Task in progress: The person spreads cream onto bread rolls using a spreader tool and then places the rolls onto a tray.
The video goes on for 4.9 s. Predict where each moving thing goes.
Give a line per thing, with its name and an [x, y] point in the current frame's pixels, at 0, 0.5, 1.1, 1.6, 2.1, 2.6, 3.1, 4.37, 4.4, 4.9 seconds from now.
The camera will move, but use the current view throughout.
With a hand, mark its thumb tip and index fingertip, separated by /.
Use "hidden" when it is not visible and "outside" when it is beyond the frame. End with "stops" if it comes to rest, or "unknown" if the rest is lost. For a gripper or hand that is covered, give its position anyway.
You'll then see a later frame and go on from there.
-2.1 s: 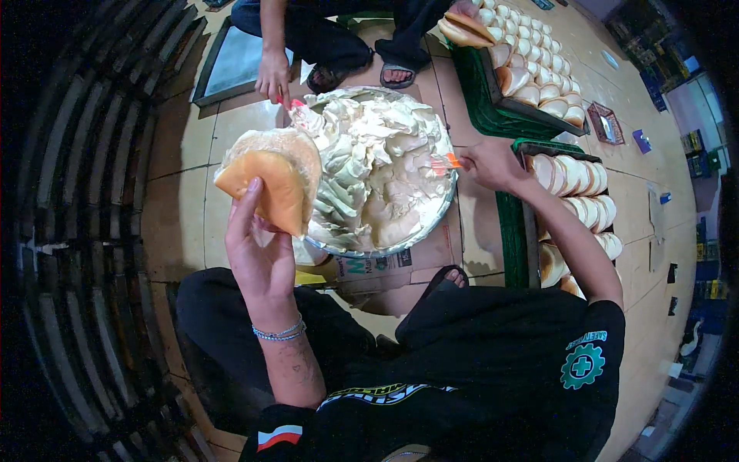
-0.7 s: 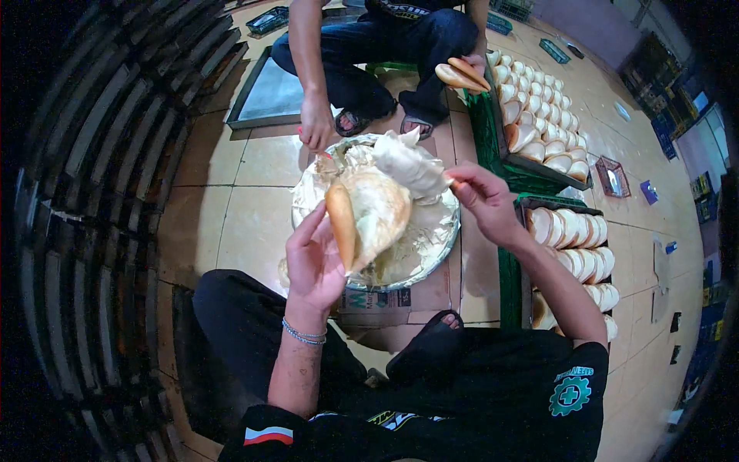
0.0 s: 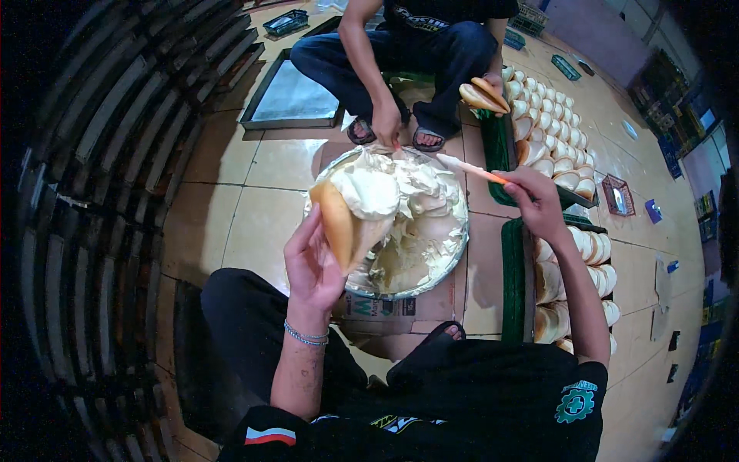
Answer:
cream-filled bread roll: [352, 215] [366, 231] [353, 233] [352, 231] [355, 238] [314, 214] [312, 218] [364, 243] [365, 245] [342, 229]
orange-handled spreader: [483, 173] [450, 173] [406, 205] [449, 169] [425, 187] [385, 254] [399, 225] [443, 171] [444, 173] [462, 210]
left hand: [310, 208]/[339, 189] [350, 225]/[357, 206] [318, 217]/[350, 194] [333, 223]/[342, 204] [340, 226]/[349, 209] [298, 204]/[313, 192] [302, 207]/[315, 193] [346, 230]/[352, 209] [347, 233]/[355, 211] [328, 216]/[342, 203]
right hand: [505, 188]/[497, 177] [488, 180]/[478, 167] [442, 213]/[421, 194] [488, 176]/[473, 162] [471, 191]/[461, 179] [434, 272]/[421, 255] [441, 240]/[429, 220] [463, 188]/[458, 177] [462, 189]/[457, 178] [484, 226]/[475, 215]

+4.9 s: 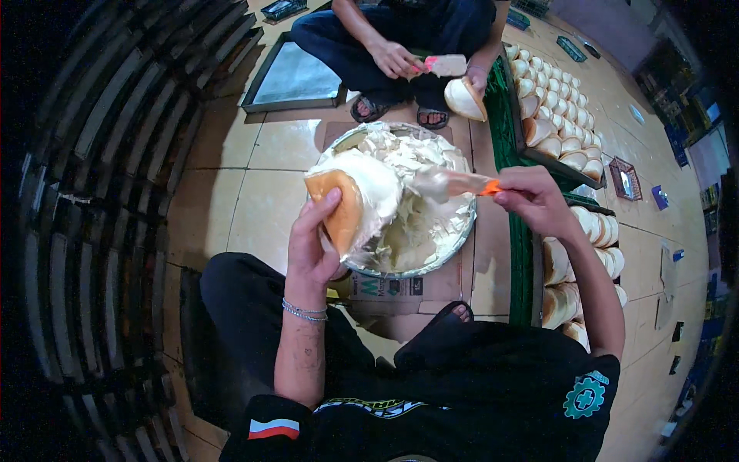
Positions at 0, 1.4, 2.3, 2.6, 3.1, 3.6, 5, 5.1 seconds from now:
cream-filled bread roll: [350, 204] [376, 233] [345, 213] [348, 213] [356, 221] [365, 203] [351, 204] [364, 206]
orange-handled spreader: [473, 185] [430, 194] [435, 210] [408, 236] [447, 230] [417, 217] [461, 209] [452, 205]
left hand: [336, 191]/[350, 178] [364, 221]/[373, 204] [324, 196]/[343, 187] [329, 199]/[348, 189] [345, 211]/[352, 194] [384, 217]/[361, 178] [371, 221]/[351, 196] [376, 221]/[356, 195]
right hand: [496, 202]/[487, 191] [492, 204]/[475, 190] [454, 234]/[447, 221] [440, 249]/[432, 235] [466, 238]/[460, 227] [428, 256]/[418, 243] [475, 212]/[477, 209] [464, 211]/[465, 203]

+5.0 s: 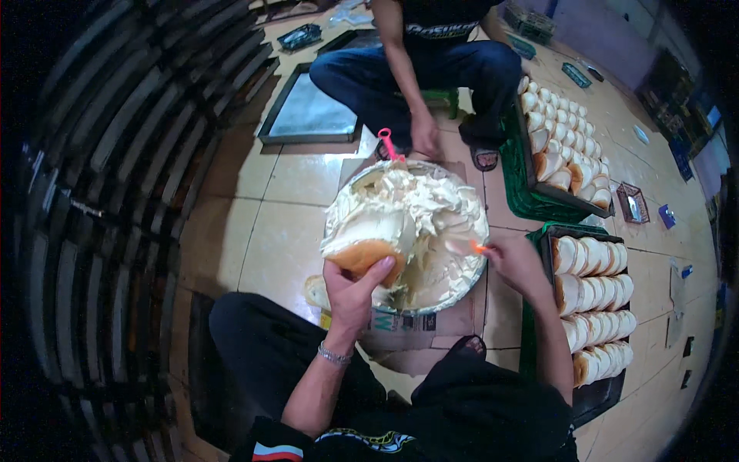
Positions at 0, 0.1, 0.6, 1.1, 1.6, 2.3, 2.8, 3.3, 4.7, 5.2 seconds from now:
cream-filled bread roll: [367, 246] [380, 248] [453, 264] [625, 306] [653, 401] [626, 359] [616, 364] [631, 374] [631, 374] hidden
split bread roll: [316, 290] [316, 290] [316, 290] [316, 290] [316, 290] [316, 290] [316, 290] [316, 290] [392, 181] [348, 216]
left hand: [387, 263]/[367, 237] [392, 263]/[372, 237] [448, 289]/[438, 264] [457, 270]/[447, 235] [453, 264]/[450, 240] [445, 278]/[447, 261] [211, 265]/[211, 259] [259, 281]/[257, 280] [373, 250]/[359, 192] [380, 252]/[385, 225]
right hand: [485, 250]/[487, 246] [474, 248]/[475, 241] [448, 303]/[483, 230] [555, 335]/[595, 314] [610, 410]/[626, 410] [557, 383]/[581, 381] [555, 388]/[580, 385] [576, 399]/[598, 397] [491, 209]/[493, 144] [472, 270]/[451, 220]

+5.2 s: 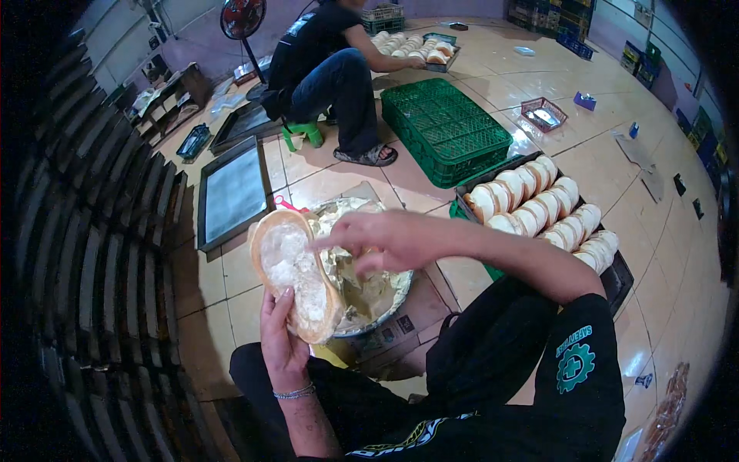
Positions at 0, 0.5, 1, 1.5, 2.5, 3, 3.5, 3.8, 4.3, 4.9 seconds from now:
orange-handled spreader: [388, 242] [388, 242] [388, 242] [388, 242] [380, 256] [371, 219] [347, 249] [355, 259] [355, 271] [352, 258]
split bread roll: [296, 275] [326, 267] [329, 257] [311, 276] [263, 292] [248, 305] [263, 300] stops
left hand: [293, 291]/[292, 270] [316, 287]/[288, 263] [316, 282]/[299, 262] [298, 284]/[295, 271] [241, 308]/[245, 288] [228, 316]/[232, 298] [241, 308]/[244, 292] [237, 312]/[240, 297] [238, 313]/[241, 297] [243, 310]/[245, 293]
right hand: [360, 269]/[315, 244] [359, 285]/[342, 274] [334, 255]/[331, 253] [321, 282]/[315, 246] [402, 258]/[405, 257] [395, 208]/[404, 204] [365, 240]/[371, 235] [368, 256]/[381, 258] [367, 267]/[380, 280] [364, 255]/[371, 270]

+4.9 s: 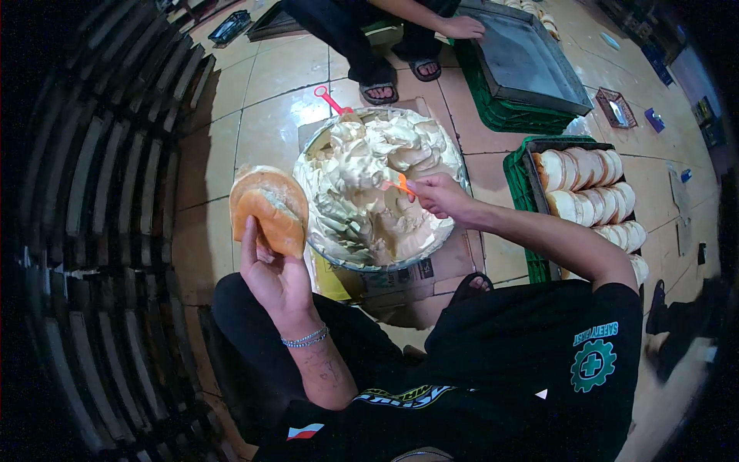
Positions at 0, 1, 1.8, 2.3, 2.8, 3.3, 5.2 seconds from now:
orange-handled spreader: [400, 184] [450, 183] [433, 222] [420, 235] [438, 121] [410, 166] [366, 199]
split bread roll: [269, 210] [279, 206] [274, 209] [278, 210] [339, 195] [358, 206] [288, 206]
left hand: [247, 225]/[253, 202] [252, 221]/[260, 200] [248, 223]/[255, 202] [249, 225]/[257, 203] [288, 211]/[309, 182] [306, 211]/[330, 180] [272, 215]/[282, 190]
right hand: [411, 183]/[415, 202] [467, 177]/[472, 175] [446, 222]/[452, 217] [435, 231]/[447, 238] [454, 134]/[442, 130] [438, 171]/[413, 151] [417, 205]/[388, 186]

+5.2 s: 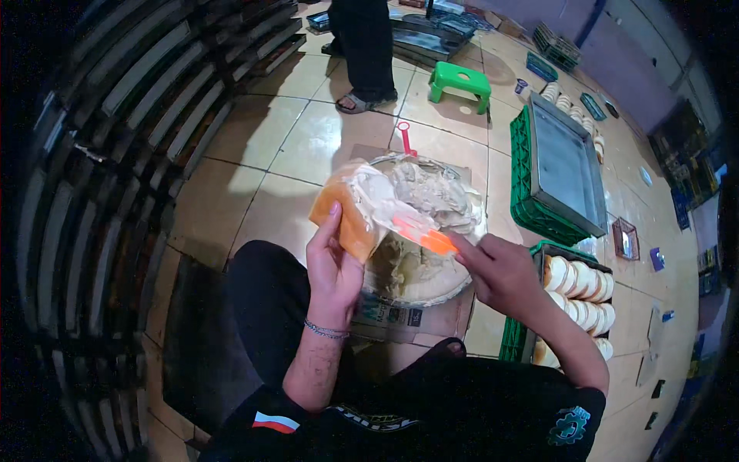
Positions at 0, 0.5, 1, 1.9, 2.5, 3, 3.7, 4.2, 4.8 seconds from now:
orange-handled spreader: [425, 236] [442, 223] [414, 275] [405, 212] [442, 217] [426, 232] [482, 188] [469, 227] [484, 202]
split bread roll: [352, 210] [389, 217] [358, 211] [374, 214] [368, 210] [375, 213] [391, 228] [381, 230] [403, 242]
left hand: [336, 210]/[351, 193] [403, 229]/[377, 184] [373, 221]/[350, 179] [395, 220]/[372, 199] [393, 224]/[355, 192] [391, 220]/[364, 184] [383, 219]/[381, 204] [377, 217]/[379, 206] [381, 221]/[395, 213]
right hand: [464, 257]/[452, 233] [464, 253]/[451, 247] [462, 304]/[445, 269] [436, 264]/[427, 222] [474, 246]/[461, 228] [458, 287]/[448, 247] [509, 213]/[500, 196] [506, 236]/[490, 222] [507, 219]/[493, 199]

